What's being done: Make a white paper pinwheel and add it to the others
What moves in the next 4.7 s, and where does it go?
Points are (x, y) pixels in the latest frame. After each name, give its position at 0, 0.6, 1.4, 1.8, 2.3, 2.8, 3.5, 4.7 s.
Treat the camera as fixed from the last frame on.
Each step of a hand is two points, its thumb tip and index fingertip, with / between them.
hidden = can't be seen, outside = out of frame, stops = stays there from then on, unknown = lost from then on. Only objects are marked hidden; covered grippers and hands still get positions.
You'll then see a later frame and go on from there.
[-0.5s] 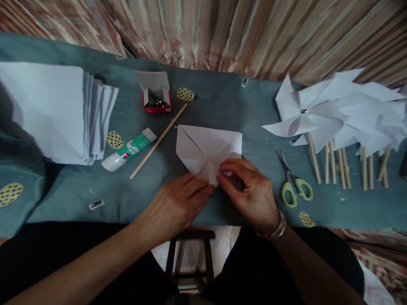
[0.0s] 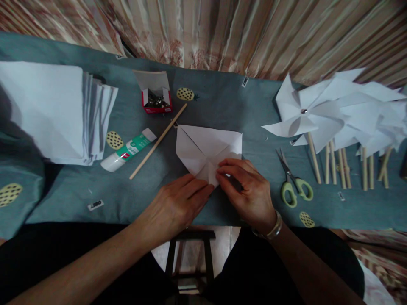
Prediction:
white paper pinwheel: (209, 158) (209, 158) (209, 158) (208, 157) (208, 160) (215, 161) (219, 166) (219, 165)
left hand: (208, 197)/(214, 191) (208, 196)/(213, 191) (207, 195)/(213, 191) (209, 196)/(210, 194) (207, 198)/(213, 191) (204, 200)/(216, 191) (213, 195)/(221, 187) (216, 204)/(221, 198)
right hand: (221, 175)/(215, 173) (220, 174)/(208, 168) (216, 174)/(204, 166) (211, 176)/(199, 165) (236, 149)/(232, 125) (244, 143)/(241, 133) (247, 188)/(246, 176) (240, 184)/(235, 181)

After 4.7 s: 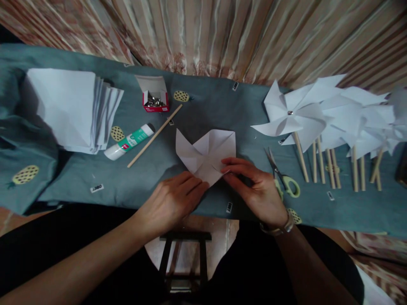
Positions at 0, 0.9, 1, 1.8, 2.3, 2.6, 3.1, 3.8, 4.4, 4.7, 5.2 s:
left hand: (202, 193)/(207, 188) (203, 194)/(215, 185) (205, 195)/(213, 184) (206, 196)/(213, 187) (206, 196)/(213, 186) (206, 195)/(214, 186) (206, 195)/(214, 186) (206, 195)/(215, 187) (205, 195)/(213, 188) (203, 192)/(211, 187) (177, 169)/(192, 166)
right hand: (225, 176)/(220, 173) (216, 169)/(212, 172) (216, 169)/(212, 172) (214, 169)/(213, 170) (214, 169)/(210, 169) (215, 170)/(205, 166) (217, 174)/(205, 164) (216, 169)/(204, 162) (233, 146)/(223, 130) (223, 137)/(220, 120) (240, 169)/(239, 161)

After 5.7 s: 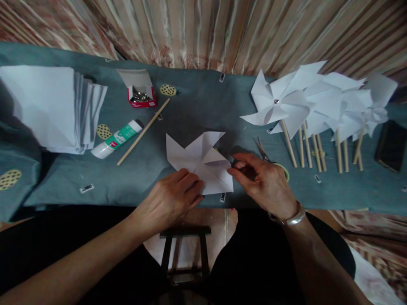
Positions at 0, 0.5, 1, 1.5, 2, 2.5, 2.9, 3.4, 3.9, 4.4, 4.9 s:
left hand: (204, 194)/(201, 190) (198, 198)/(200, 194) (199, 196)/(203, 190) (198, 200)/(207, 187) (199, 197)/(206, 186) (198, 196)/(205, 185) (198, 196)/(205, 185) (198, 194)/(204, 185) (200, 194)/(204, 187) (191, 200)/(197, 196) (186, 188)/(197, 180)
right hand: (230, 169)/(230, 159) (230, 182)/(221, 178) (216, 178)/(211, 177) (211, 175)/(209, 178) (211, 179)/(205, 179) (215, 178)/(202, 170) (212, 178)/(198, 170) (211, 177)/(196, 167) (211, 175)/(197, 168) (208, 177)/(193, 168) (211, 176)/(197, 167)

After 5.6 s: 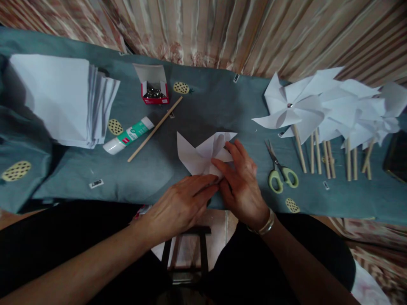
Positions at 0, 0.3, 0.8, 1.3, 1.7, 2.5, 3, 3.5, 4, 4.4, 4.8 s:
left hand: (207, 198)/(219, 189) (208, 198)/(219, 189) (195, 191)/(209, 182) (172, 162)/(182, 156) (176, 158)/(185, 153) (177, 161)/(187, 154) (176, 158)/(185, 152) (171, 158)/(179, 156) (178, 167)/(171, 138) (178, 158)/(182, 139) (146, 107)/(152, 105)
right hand: (224, 176)/(210, 164) (220, 175)/(206, 164) (219, 175)/(202, 164) (223, 180)/(207, 163) (227, 180)/(210, 163) (223, 182)/(207, 167) (224, 180)/(205, 166) (231, 160)/(232, 143) (224, 159)/(229, 140) (232, 151)/(235, 136) (239, 149)/(242, 133)

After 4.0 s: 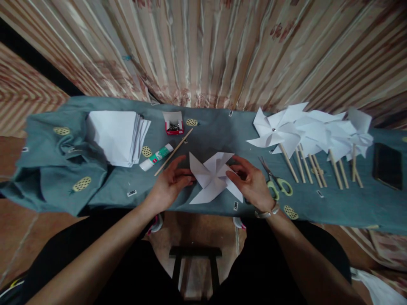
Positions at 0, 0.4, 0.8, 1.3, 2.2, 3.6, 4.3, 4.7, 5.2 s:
metal thumbtack: hidden hidden hidden hidden (182, 130) (227, 180) (237, 169) (242, 164) (238, 167)
left hand: (193, 178)/(186, 157) (193, 171)/(195, 158) (170, 137)/(173, 135) (176, 136)/(178, 135) (182, 131)/(184, 134) (228, 182)/(226, 185) (185, 172)/(185, 162) (197, 179)/(195, 168) (220, 178)/(215, 171)
right hand: (227, 172)/(230, 158) (233, 165)/(235, 154) (238, 163)/(239, 151) (243, 164)/(244, 152) (248, 163)/(245, 152) (231, 184)/(229, 180) (255, 165)/(255, 161) (242, 167)/(245, 164) (239, 170)/(240, 167)

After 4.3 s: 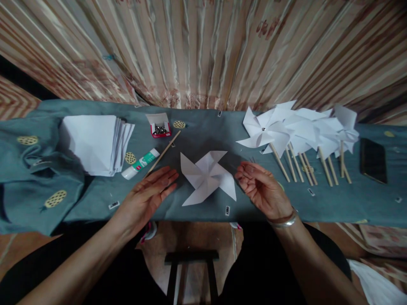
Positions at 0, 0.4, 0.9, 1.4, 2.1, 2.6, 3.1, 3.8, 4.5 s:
metal thumbtack: (226, 174) (231, 168) (227, 171) (231, 172) (215, 173) stops
left hand: (171, 180)/(171, 169) (184, 187)/(183, 174) (208, 184)/(203, 177) (211, 173)/(206, 169) (216, 173)/(213, 165) (215, 174)/(211, 166) (214, 175)/(212, 168) (216, 175)/(210, 169) (219, 178)/(212, 166)
right hand: (243, 169)/(244, 164) (231, 171)/(235, 168) (228, 175)/(229, 171) (236, 177)/(233, 176) (220, 177)/(217, 177) stops

